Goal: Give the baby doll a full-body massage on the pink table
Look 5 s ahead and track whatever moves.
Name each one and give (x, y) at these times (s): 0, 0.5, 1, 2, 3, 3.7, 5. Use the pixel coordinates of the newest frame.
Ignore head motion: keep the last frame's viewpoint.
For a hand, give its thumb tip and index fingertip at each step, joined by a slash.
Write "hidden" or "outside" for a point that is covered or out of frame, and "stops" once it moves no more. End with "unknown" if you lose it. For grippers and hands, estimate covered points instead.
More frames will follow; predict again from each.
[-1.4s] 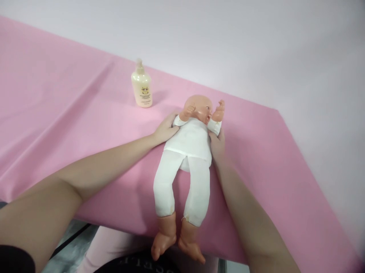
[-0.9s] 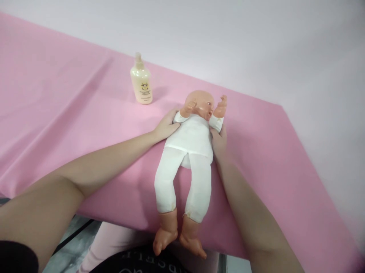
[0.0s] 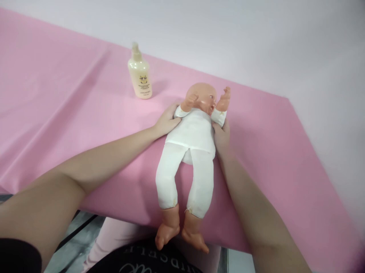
left hand: (180, 118)/(185, 107) (180, 118)/(184, 107) (181, 117)/(185, 106) (180, 117)/(185, 106) (180, 118)/(185, 107) (171, 108)/(170, 102) (179, 118)/(182, 109)
right hand: (213, 122)/(214, 115) (213, 122)/(215, 115) (213, 122)/(214, 115) (212, 121)/(215, 114) (212, 123)/(213, 115) (224, 119)/(220, 118) (213, 123)/(214, 116)

